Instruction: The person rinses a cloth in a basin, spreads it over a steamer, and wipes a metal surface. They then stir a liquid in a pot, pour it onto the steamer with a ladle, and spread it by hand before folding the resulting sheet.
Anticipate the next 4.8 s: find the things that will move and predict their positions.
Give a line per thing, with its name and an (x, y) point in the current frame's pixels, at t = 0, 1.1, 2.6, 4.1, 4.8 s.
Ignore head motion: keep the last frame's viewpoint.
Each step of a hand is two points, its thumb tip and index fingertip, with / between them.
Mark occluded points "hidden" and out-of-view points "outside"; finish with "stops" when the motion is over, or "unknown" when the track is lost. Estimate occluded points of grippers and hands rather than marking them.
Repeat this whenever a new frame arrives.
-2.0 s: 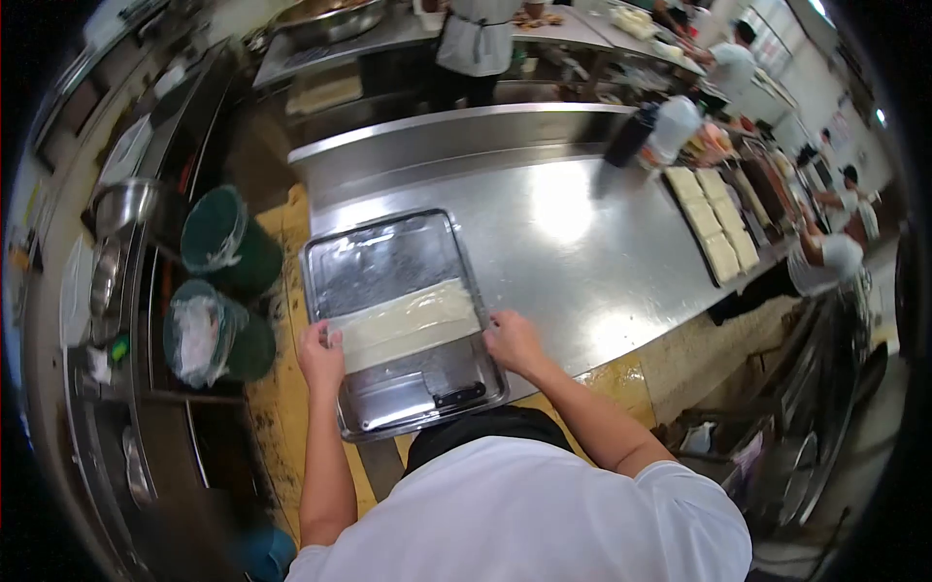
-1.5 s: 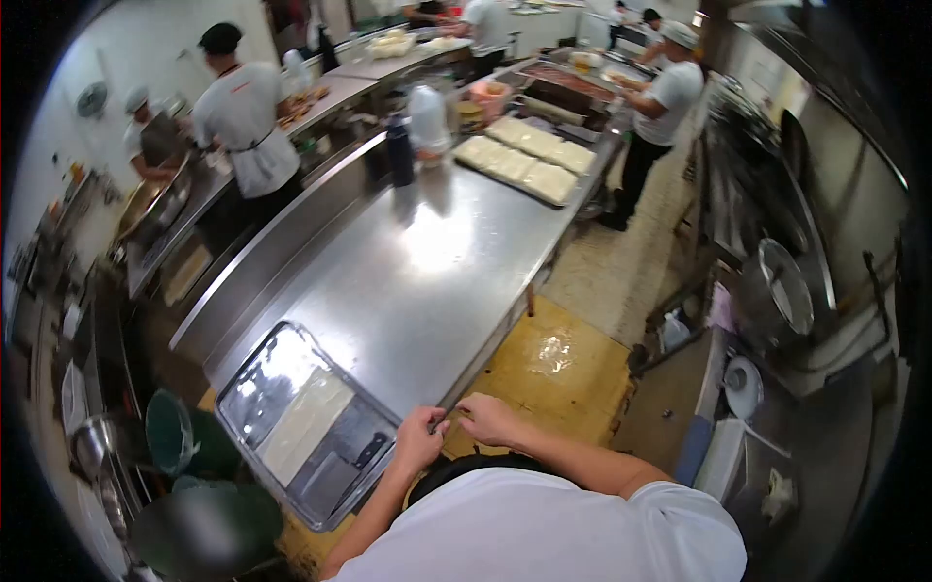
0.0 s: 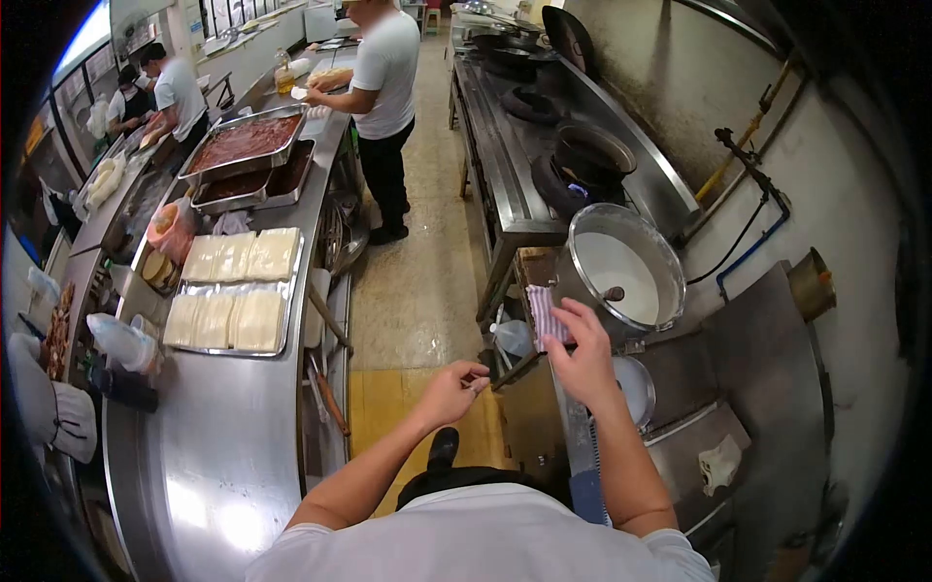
long-handled metal ladle: (615, 294) (667, 271) (647, 302) (665, 304) (653, 302)
left hand: (486, 380)/(483, 371) (561, 333)/(557, 325) (598, 284)/(592, 275) stops
right hand: (559, 334)/(564, 308) (693, 261)/(698, 263) (675, 316)/(675, 320) (697, 320)/(697, 325) (675, 331)/(675, 333)

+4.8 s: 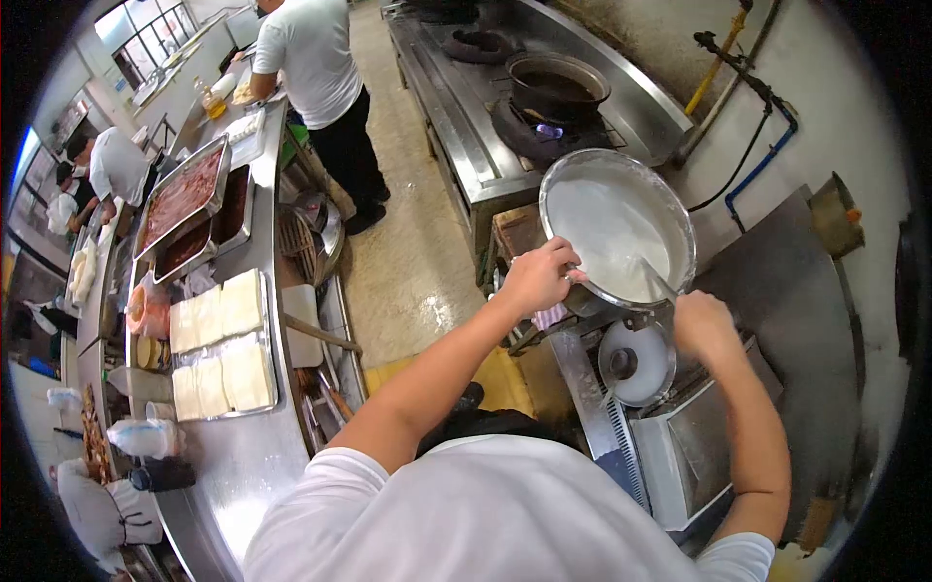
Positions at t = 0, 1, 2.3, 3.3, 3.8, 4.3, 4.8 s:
long-handled metal ladle: (657, 281) (668, 289) (665, 287) (633, 291) (645, 264) (653, 265) (645, 293)
right hand: (687, 321)/(687, 320) (706, 328)/(702, 323) (700, 331)/(696, 330) (663, 322)/(667, 330) (662, 350)/(653, 363) (641, 374)/(661, 359) (651, 322)/(674, 299)

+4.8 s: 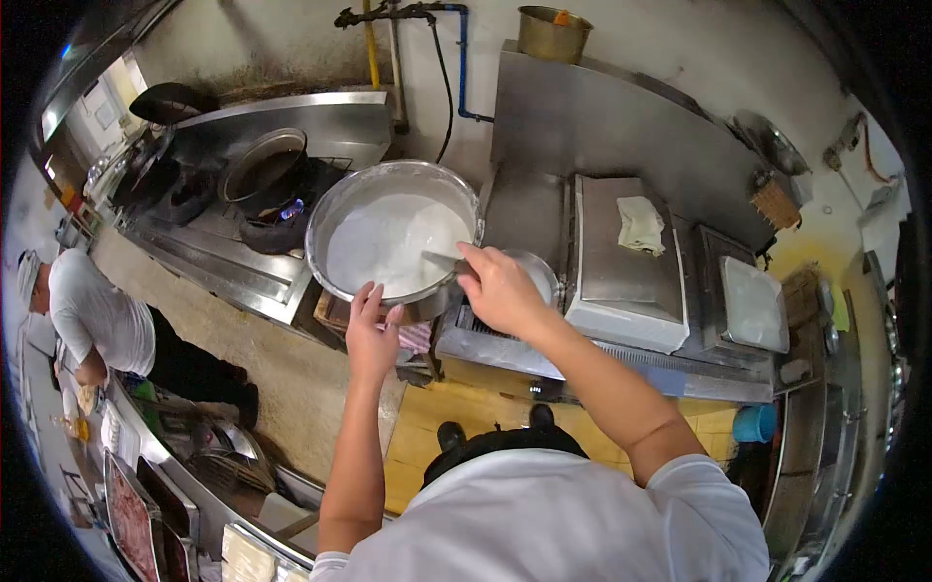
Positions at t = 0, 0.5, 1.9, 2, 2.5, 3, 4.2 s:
long-handled metal ladle: (444, 262) (364, 298) stops
steel steamer lid: (629, 255) (629, 255) (660, 210) (666, 198) (532, 401) outside outside
small white towel: (639, 226) (639, 226) (670, 195) (677, 186) (571, 435) outside outside
left hand: (395, 307)/(383, 292) (586, 334)/(585, 324) (610, 325)/(607, 314) (607, 334)/(601, 321) outside outside outside
right hand: (467, 278)/(464, 245) (610, 322)/(609, 298) (681, 205)/(685, 204) (692, 201)/(694, 199) (630, 449)/(651, 428) outside outside

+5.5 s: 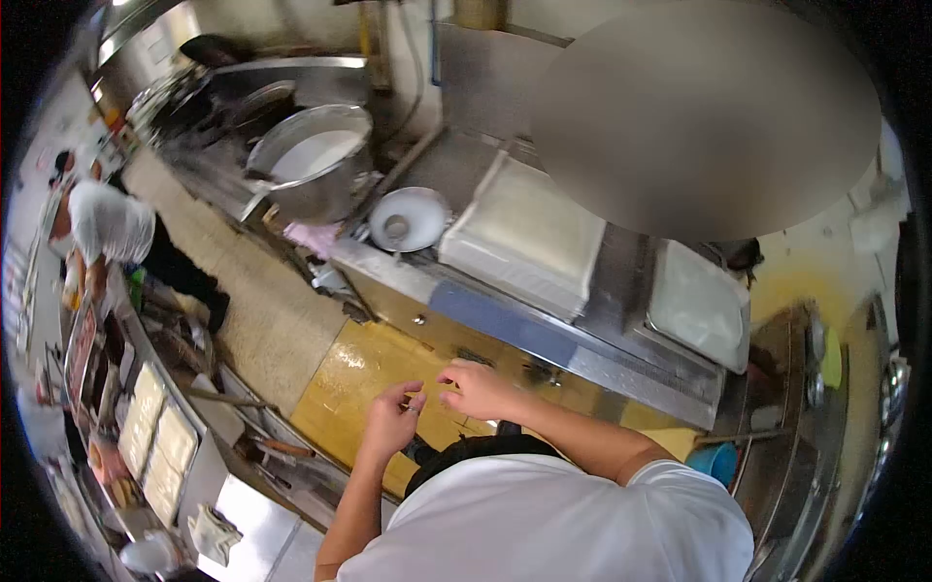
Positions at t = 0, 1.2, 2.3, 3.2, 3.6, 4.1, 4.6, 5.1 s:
white steaming cloth: (524, 233) (524, 233) (524, 233) (534, 235) (539, 208) (474, 275) (283, 533) outside
left hand: (421, 397)/(417, 388) (560, 382)/(560, 361) (513, 180)/(510, 182) (501, 145)/(501, 145) (466, 127)/(465, 125) (286, 324)/(284, 327) unknown
right hand: (443, 397)/(443, 382) (615, 390)/(623, 363) (615, 213)/(619, 215) (615, 200)/(616, 202) (640, 177)/(642, 177) (608, 174)/(614, 171) (128, 455)/(125, 447) unknown

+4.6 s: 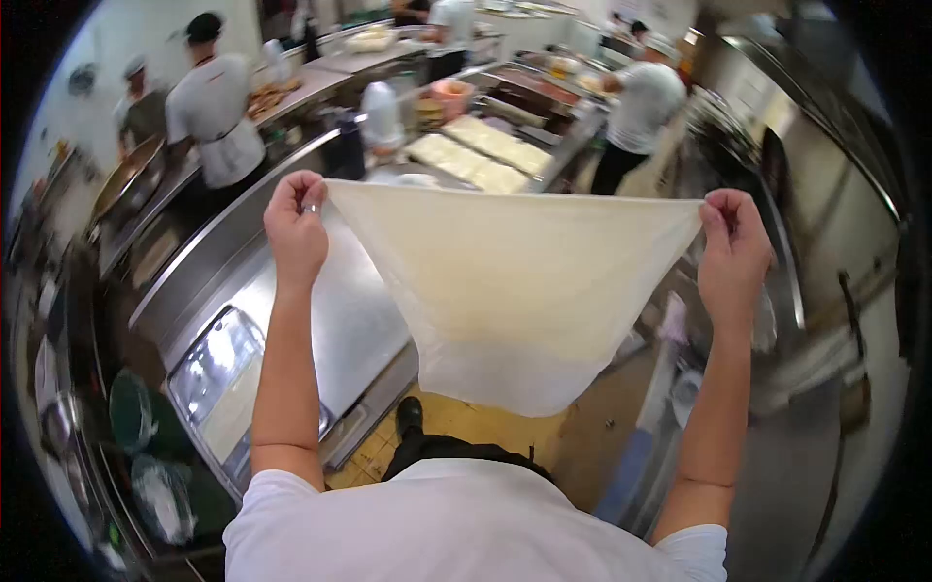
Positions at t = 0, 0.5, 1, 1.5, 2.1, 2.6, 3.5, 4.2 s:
white steaming cloth: (510, 284) (294, 231) (259, 209) (320, 289) (327, 297) (321, 291) (318, 290) (323, 295)
left hand: (318, 182)/(319, 184) (170, 210)/(171, 210) (159, 243)/(157, 245) (294, 366)/(290, 365) (280, 282)/(270, 275) (283, 282)/(270, 274) (246, 279)/(236, 277) (249, 315)/(248, 308)
right hand: (710, 206)/(711, 205) (355, 109)/(358, 106) (344, 128)/(343, 125) (409, 275)/(407, 273) (330, 217)/(331, 211) (326, 204)/(322, 197) (316, 215)/(317, 206) (356, 235)/(355, 235)

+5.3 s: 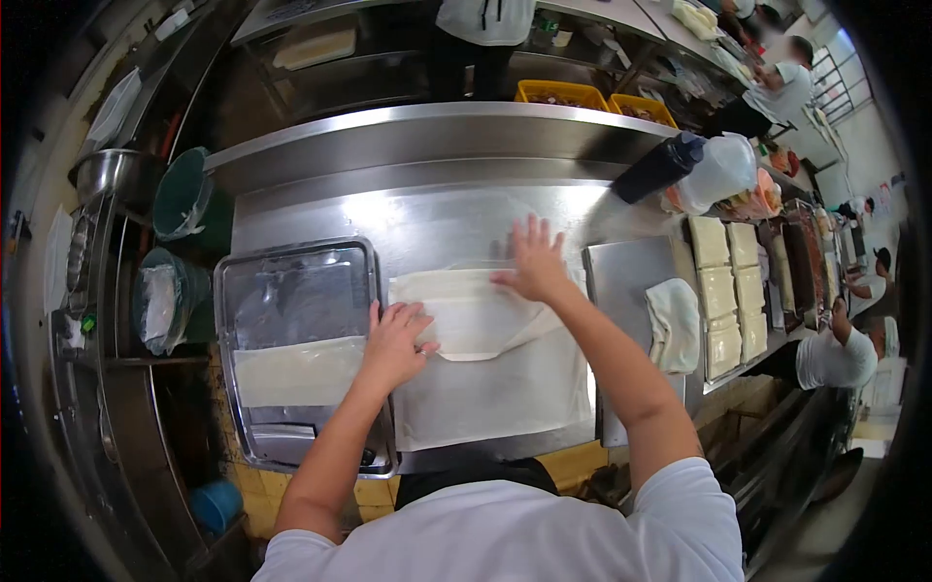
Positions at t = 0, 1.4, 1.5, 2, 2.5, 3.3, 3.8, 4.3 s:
white steaming cloth: (489, 354) (490, 355) (490, 370) (502, 398) (502, 407) (502, 407) hidden hidden
left hand: (431, 348)/(429, 322) (426, 414)/(415, 406) (427, 463)/(418, 450) (540, 509)/(539, 493) (517, 548)/(522, 535) outside outside outside
right hand: (494, 278)/(519, 222) (573, 376)/(570, 369) (571, 424)/(567, 417) (568, 506)/(576, 486) (537, 554)/(549, 544) outside outside outside

